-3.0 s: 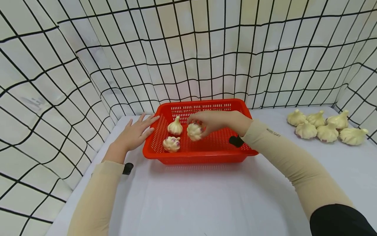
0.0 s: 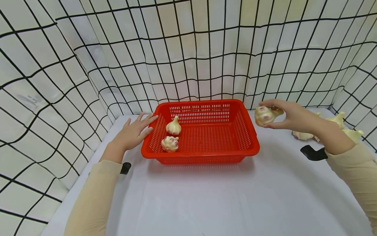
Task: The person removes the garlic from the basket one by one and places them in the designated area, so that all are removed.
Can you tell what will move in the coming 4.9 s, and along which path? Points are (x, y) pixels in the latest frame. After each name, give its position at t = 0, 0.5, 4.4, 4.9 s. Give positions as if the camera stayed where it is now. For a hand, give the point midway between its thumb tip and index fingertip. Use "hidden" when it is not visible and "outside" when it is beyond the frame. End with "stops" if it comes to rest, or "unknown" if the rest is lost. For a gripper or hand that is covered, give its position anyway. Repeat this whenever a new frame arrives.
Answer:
garlic bulb with purple markings: (265, 116) (280, 121) (312, 145) (312, 145)
right hand: (251, 117) (266, 121) unknown

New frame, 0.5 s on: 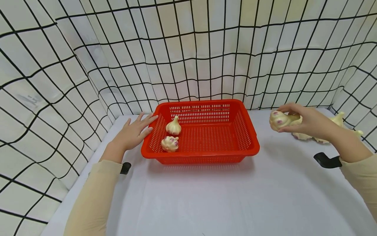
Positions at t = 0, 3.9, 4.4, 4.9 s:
garlic bulb with purple markings: (280, 121) (312, 145) stops

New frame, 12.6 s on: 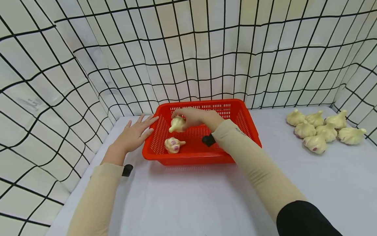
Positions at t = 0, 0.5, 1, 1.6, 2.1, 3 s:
cream-white garlic bulb: (178, 123) (180, 119) (192, 115) (208, 117) (227, 116) (270, 127)
right hand: (166, 125) (168, 121) (180, 117) (197, 118) (216, 117) (259, 127)

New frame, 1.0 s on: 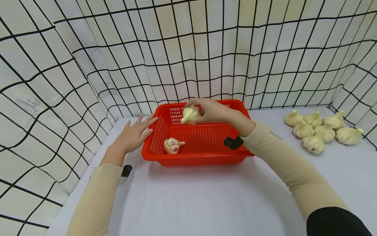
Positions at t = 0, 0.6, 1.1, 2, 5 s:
cream-white garlic bulb: (191, 115) (207, 117) (226, 117) (269, 127) hidden
right hand: (179, 117) (196, 119) (215, 117) (258, 127) unknown

